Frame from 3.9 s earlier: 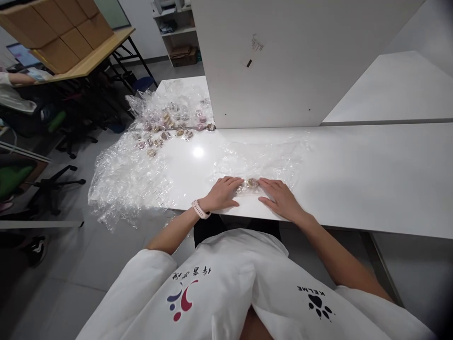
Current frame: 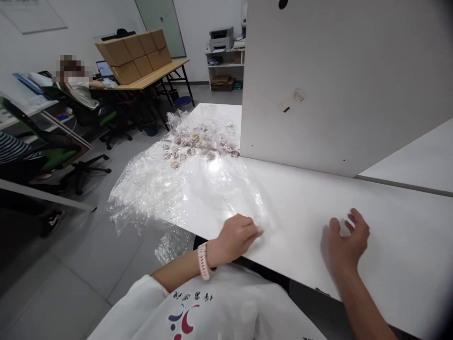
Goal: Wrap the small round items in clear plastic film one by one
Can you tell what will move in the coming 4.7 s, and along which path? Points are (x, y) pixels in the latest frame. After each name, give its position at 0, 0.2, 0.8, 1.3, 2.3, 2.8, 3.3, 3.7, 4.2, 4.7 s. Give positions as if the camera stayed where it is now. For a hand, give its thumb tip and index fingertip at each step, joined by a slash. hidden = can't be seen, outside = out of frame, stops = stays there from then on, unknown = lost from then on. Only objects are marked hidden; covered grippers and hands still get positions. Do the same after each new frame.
clear plastic film sheet: (225, 194) (236, 205) (257, 219) (257, 219) (266, 206) (275, 216) (276, 204) (271, 209) (266, 209) (265, 211)
round pink trinket: hidden hidden hidden hidden (291, 229) (285, 247) (285, 247) (280, 242) (269, 234) (268, 227)
round bronze trinket: hidden hidden hidden hidden (270, 219) (262, 235) (263, 223) (255, 225) (249, 220) hidden
left hand: (260, 231)/(259, 237) (286, 269)/(284, 273) (212, 161)/(214, 152) (225, 154)/(227, 148) (283, 250)/(289, 238) (260, 255)/(259, 244) (264, 234)/(273, 220) (261, 221)/(259, 210) (248, 226)/(252, 218) (246, 219)/(255, 209)
right hand: (336, 220)/(358, 209) (305, 227)/(305, 208) (287, 222)/(281, 208) (288, 222)/(282, 208) (316, 255)/(304, 237) (282, 261)/(275, 259) (274, 211)/(276, 203) (280, 236)/(276, 226) (277, 238)/(273, 226) (279, 218)/(278, 214)

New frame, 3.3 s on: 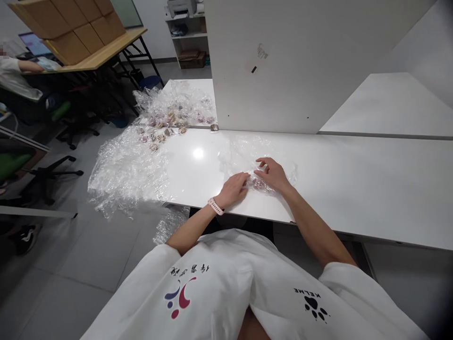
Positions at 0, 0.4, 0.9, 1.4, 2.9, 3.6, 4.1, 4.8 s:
clear plastic film sheet: (256, 168) (253, 173) (248, 174) (247, 177) hidden hidden hidden hidden
round pink trinket: (259, 184) (257, 185) (249, 183) (247, 177) hidden hidden hidden hidden
round bronze trinket: (246, 183) (239, 186) (234, 184) hidden hidden hidden hidden hidden
clear plastic film sheet: hidden hidden hidden hidden hidden (191, 100) (207, 154) (245, 170)
round gold trinket: hidden hidden hidden hidden hidden hidden (204, 154) (214, 173)
round silver trinket: hidden hidden hidden hidden hidden hidden (204, 139) (215, 158)
left hand: (248, 192)/(254, 178) (243, 180)/(240, 172) (233, 188)/(236, 182) (230, 183)/(237, 173) (227, 171)/(226, 173) (202, 111)/(195, 105) (231, 179)/(235, 178) (206, 199)/(213, 203)
right hand: (254, 171)/(255, 165) (260, 187)/(257, 182) (258, 191)/(254, 184) (258, 175)/(258, 173) unknown

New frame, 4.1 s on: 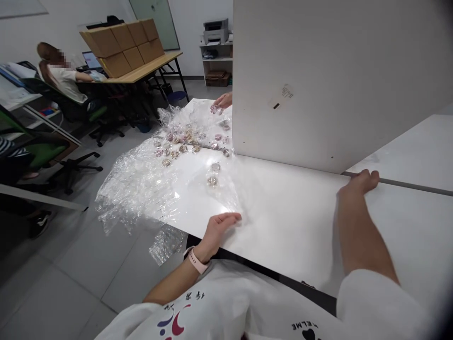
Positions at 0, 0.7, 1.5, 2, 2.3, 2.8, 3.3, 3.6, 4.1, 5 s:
clear plastic film sheet: (216, 184) (255, 206) (256, 227) (254, 227) (255, 229) (262, 227) (265, 224) (267, 224) (282, 218) (256, 202)
round gold trinket: (212, 181) (221, 201) (230, 235) (229, 236) (229, 236) (235, 239) (243, 242) (248, 243) (266, 236) (261, 220)
round silver trinket: (215, 168) (223, 186) (215, 218) (217, 215) (246, 211) (255, 213) (256, 230) (257, 245) (276, 241) (268, 224)
left hand: (237, 217)/(241, 216) (207, 231)/(214, 237) (211, 249)/(202, 254) (210, 240)/(207, 251) (209, 239)/(208, 250) (222, 222)/(220, 234) (212, 234)/(211, 217) (238, 233)/(245, 232) (266, 246)/(283, 230) (249, 216)/(252, 210)
right hand: (367, 169)/(360, 160) (299, 216)/(298, 206) (299, 267)/(287, 261) (211, 220)/(214, 208) (241, 209)/(237, 200) (255, 217)/(251, 208) (240, 246)/(238, 226) (258, 275)/(267, 254) (305, 267)/(305, 264) (267, 218)/(266, 222)

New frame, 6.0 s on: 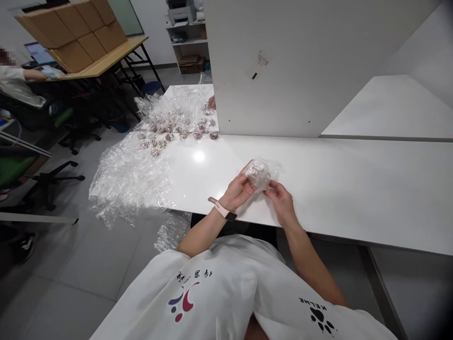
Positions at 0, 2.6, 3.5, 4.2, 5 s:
clear plastic film sheet: hidden (189, 122) (276, 195) (262, 197) (263, 199)
round pink trinket: hidden hidden (260, 152) (252, 145) (237, 196)
left hand: (252, 174)/(253, 161) (183, 146)/(175, 125) (249, 200)/(252, 203) (249, 209)/(242, 179) (214, 192)/(214, 195)
right hand: (268, 188)/(265, 181) (194, 100)/(186, 103) (288, 197)/(284, 187) (248, 150)/(249, 146) (231, 197)/(234, 193)

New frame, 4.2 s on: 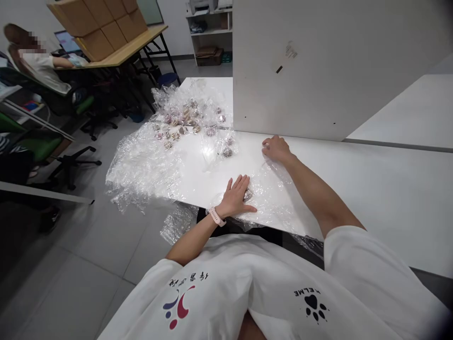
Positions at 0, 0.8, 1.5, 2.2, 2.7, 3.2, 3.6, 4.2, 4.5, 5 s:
clear plastic film sheet: (273, 198) (274, 201) (259, 198) (304, 145) (293, 188) (288, 191) (293, 183) (287, 183) (282, 194) (280, 186)
round pink trinket: (268, 144) (247, 195) (290, 185) (356, 203) (291, 207) (276, 201) (276, 201) (288, 195) (286, 192) (284, 186)
round bronze trinket: (248, 195) (242, 196) (286, 199) (347, 205) (285, 209) (263, 202) (263, 202) (268, 195) (271, 192) (276, 186)
left hand: (257, 210)/(253, 178) (223, 188)/(223, 192) (215, 162)/(211, 165) (257, 206)/(247, 209) (252, 228)/(248, 230) (232, 207)/(236, 213) (284, 163)/(283, 167) (273, 206)/(287, 190) (275, 198)/(275, 193) (268, 183)/(274, 171)
right hand: (262, 148)/(264, 144) (241, 196)/(243, 191) (284, 183)/(287, 182) (350, 197)/(356, 198) (292, 205)/(290, 202) (272, 242)/(274, 213) (317, 210)/(320, 203) (280, 197)/(278, 190) (289, 190)/(285, 197) (280, 197)/(281, 184)

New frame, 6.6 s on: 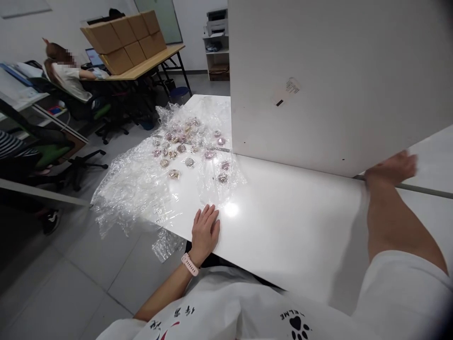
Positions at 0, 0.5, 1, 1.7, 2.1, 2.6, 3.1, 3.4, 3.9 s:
clear plastic film sheet: (221, 179) (224, 197) (238, 210) (263, 233) (263, 233) (258, 231) (252, 219) (254, 220) (250, 232)
round pink trinket: (225, 166) (225, 166) (225, 166) (246, 205) (264, 239) (255, 249) (255, 249) (255, 249) (252, 251)
round dark bronze trinket: (223, 178) (223, 178) (213, 197) hidden hidden (230, 249) (230, 249) (230, 239) (229, 243)
left hand: (217, 222)/(221, 211) (239, 240)/(241, 244) (219, 204)/(215, 190) (210, 169)/(210, 167) (264, 238)/(262, 222) (224, 260)/(221, 260) (223, 208)/(221, 213) (232, 224)/(238, 213) (235, 231)/(237, 219)

